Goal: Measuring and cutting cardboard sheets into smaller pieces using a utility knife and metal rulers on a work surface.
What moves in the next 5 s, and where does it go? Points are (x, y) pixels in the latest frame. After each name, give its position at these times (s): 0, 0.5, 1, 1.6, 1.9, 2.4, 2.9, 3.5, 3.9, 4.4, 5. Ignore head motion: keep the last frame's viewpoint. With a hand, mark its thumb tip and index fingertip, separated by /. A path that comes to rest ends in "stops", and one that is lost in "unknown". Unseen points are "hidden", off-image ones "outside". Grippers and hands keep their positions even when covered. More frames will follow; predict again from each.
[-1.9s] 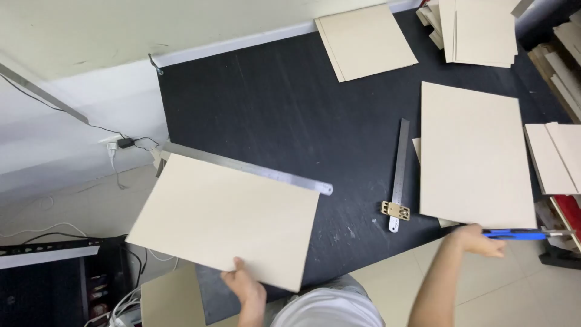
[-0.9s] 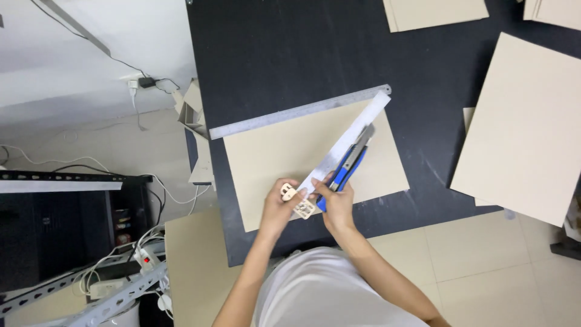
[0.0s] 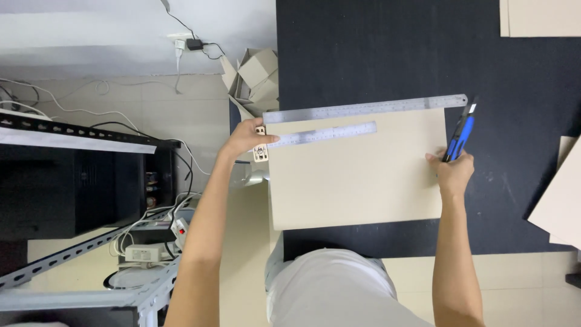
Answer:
beige cardboard sheet: (356, 170) (348, 173) (354, 173) (353, 173) (353, 171) (347, 180) (349, 179) (347, 181) (354, 176) (346, 174) (356, 179)
blue utility knife: (461, 134) (392, 83) (411, 135) (383, 150) (385, 147) (397, 164) (386, 162) (445, 188) (454, 192) (448, 178) (390, 234)
metal ruler with wooden stop: (316, 135) (313, 137) (316, 138) (314, 135) (314, 133) (315, 138) (315, 136) (315, 144) (314, 204) (315, 213) (319, 213)
long metal ruler: (365, 109) (365, 104) (385, 81) stops
left hand: (279, 141)/(272, 130) (272, 137)/(266, 129) (280, 135)/(270, 134) (280, 131)/(269, 128) (280, 130)/(270, 127) (280, 131)/(271, 127) (280, 130)/(272, 126) (282, 140)/(275, 121) (279, 208)/(266, 171) (283, 216)/(265, 185) (285, 217)/(268, 198)
right hand: (426, 157)/(440, 158) (386, 111)/(402, 97) (402, 148)/(409, 143) (387, 173)/(387, 149) (388, 170)/(387, 146) (401, 180)/(401, 158) (387, 185)/(389, 160) (410, 207)/(434, 211) (414, 207)/(441, 213) (426, 196)/(441, 195) (391, 261)/(397, 234)

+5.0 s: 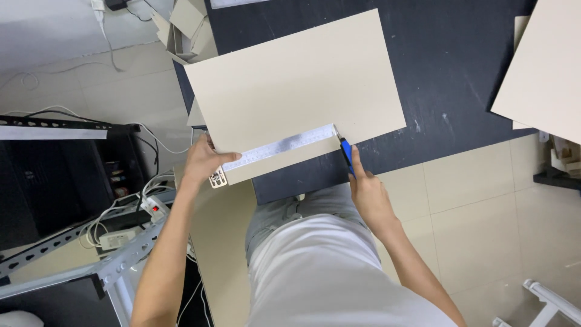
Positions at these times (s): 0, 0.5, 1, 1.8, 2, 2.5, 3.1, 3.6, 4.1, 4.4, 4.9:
beige cardboard sheet: (298, 97) (296, 103) (279, 92) (279, 92) (279, 92) (290, 82) (286, 92) stops
blue utility knife: (346, 151) (386, 134) outside (456, 46) (453, 99) (369, 126) (351, 130) (349, 126) (346, 121) stops
metal ruler with wooden stop: (274, 149) (268, 154) (195, 123) outside outside stops
long metal ruler: (234, 3) (234, 3) outside (353, 8) (379, 29) (288, 85) (285, 87) (290, 85) (298, 74) stops
left hand: (238, 159)/(218, 146) (233, 167)/(212, 149) (184, 164)/(181, 153) outside (192, 70)/(164, 63) (213, 114)/(199, 113) (307, 123)/(277, 78) (316, 120)/(284, 72) (322, 116)/(294, 61) stops
right hand: (352, 177)/(353, 149) (379, 163)/(388, 155) outside (429, 74)/(452, 56) (421, 120)/(443, 109) (344, 151)/(361, 138) (359, 150)/(354, 129) (362, 150)/(350, 127) (361, 149)/(347, 124) (363, 150)/(351, 120) (359, 149)/(348, 118)

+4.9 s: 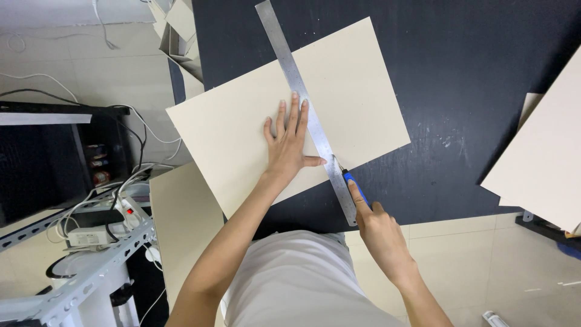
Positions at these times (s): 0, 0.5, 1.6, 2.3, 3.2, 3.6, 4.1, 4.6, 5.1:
beige cardboard sheet: (291, 123) (291, 123) (291, 123) (291, 123) (291, 123) (291, 123) (260, 139) (263, 136) (158, 139)
small rectangular cardboard piece: hidden hidden hidden hidden (343, 101) (350, 96) (421, 128) (483, 169) (483, 169)
blue utility knife: (350, 179) (345, 154) (324, 93) (346, 203) (336, 169) (420, 99) (487, 147) (354, 161) (361, 152)
long metal ruler: (308, 114) (308, 118) (315, 116) (315, 116) (315, 116) (315, 116) (315, 116) (318, 107) (300, 120)
left hand: (324, 164)/(303, 102) (319, 165)/(299, 105) (315, 163)/(296, 108) (312, 160)/(294, 105) (316, 158)/(298, 104) (321, 160)/(301, 103) (275, 169)/(223, 143) (233, 168)/(227, 159) (127, 188)/(113, 177)
right hand: (359, 214)/(353, 180) (360, 175)/(349, 152) (333, 121)/(327, 89) (358, 229)/(345, 200) (347, 194)/(337, 168) (397, 130)/(412, 128) (452, 161)/(464, 159) (336, 196)/(357, 184) (341, 178)/(350, 179)

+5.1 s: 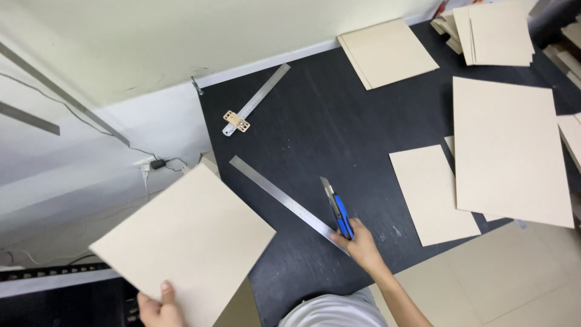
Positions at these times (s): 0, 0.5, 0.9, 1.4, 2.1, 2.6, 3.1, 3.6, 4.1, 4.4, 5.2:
beige cardboard sheet: (186, 250) (312, 169) (349, 90) stops
small rectangular cardboard piece: (430, 194) (430, 194) (430, 194) (437, 195) (324, 211) (230, 251) (284, 225) (296, 223) (290, 213) stops
blue utility knife: (339, 212) (387, 178) (401, 138) (454, 187) (373, 184) (312, 224) (412, 206) (443, 213) (430, 210) (447, 197) (529, 185)
long metal ruler: (293, 206) (300, 220) (300, 220) (300, 220) (300, 220) (295, 219) (362, 195) (364, 190) stops
large cardboard sheet: (510, 150) (510, 150) (510, 150) (510, 150) (510, 150) (510, 150) (510, 150) (510, 150) (510, 150) (510, 150) (531, 135)
left hand: (164, 288)/(154, 282) (236, 241)/(218, 233) (234, 258)/(218, 250) (265, 248)/(255, 236) (281, 245)/(284, 238) (203, 283)/(199, 275) (260, 245)/(254, 238) (274, 244)/(258, 230) (275, 243)/(257, 228) (280, 248)/(260, 233) (277, 240)/(260, 227)
right hand: (331, 237)/(339, 236) (366, 194)/(372, 186) (381, 156)/(386, 154) (436, 202)/(445, 207) (353, 212)/(360, 205) (325, 244)/(326, 233) (388, 224)/(394, 223) (425, 223)/(423, 226) (432, 230)/(440, 228) (446, 210)/(457, 213) (514, 193)/(518, 188)

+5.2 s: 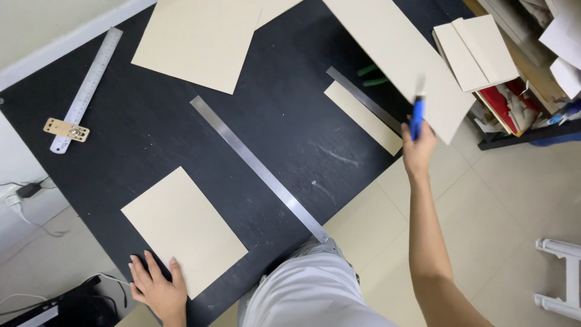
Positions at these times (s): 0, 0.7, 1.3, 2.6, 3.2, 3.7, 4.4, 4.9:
blue utility knife: (418, 113) (389, 98) (220, 202) (203, 248) (197, 248) (199, 258) (185, 270) (196, 260)
short metal ruler: (365, 99) (362, 85) (185, 199) (160, 233) (158, 232) (161, 243) (159, 247) (162, 237)
large cardboard sheet: (409, 55) (387, 53) (329, 96) stops
left hand: (173, 262)/(147, 255) (173, 260)/(142, 255) (184, 279)/(155, 253) (176, 258)/(144, 229) (174, 257)/(145, 229) (171, 268)/(143, 237) (178, 275)/(145, 237) (177, 265)/(150, 232)
right hand: (405, 125)/(409, 118) (393, 120)/(399, 106) (215, 228)/(229, 196) (203, 278)/(212, 256) (197, 281)/(208, 258) (197, 287)/(205, 261) (193, 289)/(190, 276) (198, 280)/(204, 270)

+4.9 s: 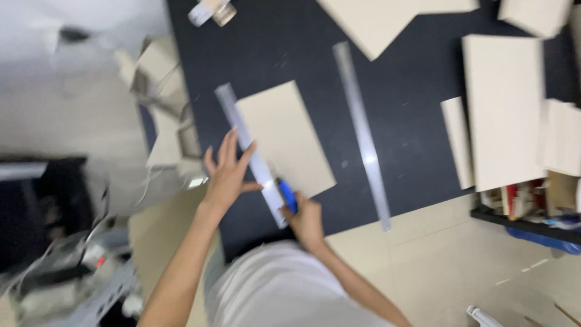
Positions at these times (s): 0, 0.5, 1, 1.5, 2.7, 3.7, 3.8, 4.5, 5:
blue utility knife: (286, 193) (287, 189) (288, 188) (287, 186) (248, 119) (266, 131) (249, 118) (297, 233) (243, 116)
left hand: (261, 188)/(255, 146) (264, 188)/(255, 142) (264, 187)/(255, 142) (264, 186)/(255, 141) (267, 191)/(244, 136) (268, 189)/(240, 134) (266, 188)/(239, 137) (268, 184)/(239, 128) (266, 185)/(242, 132)
right hand: (281, 211)/(290, 205) (278, 213)/(288, 207) (279, 214)/(289, 207) (279, 213)/(288, 206) (256, 142)/(254, 115) (279, 163)/(274, 128) (259, 142)/(255, 111) (314, 264)/(304, 230) (253, 142)/(246, 112)

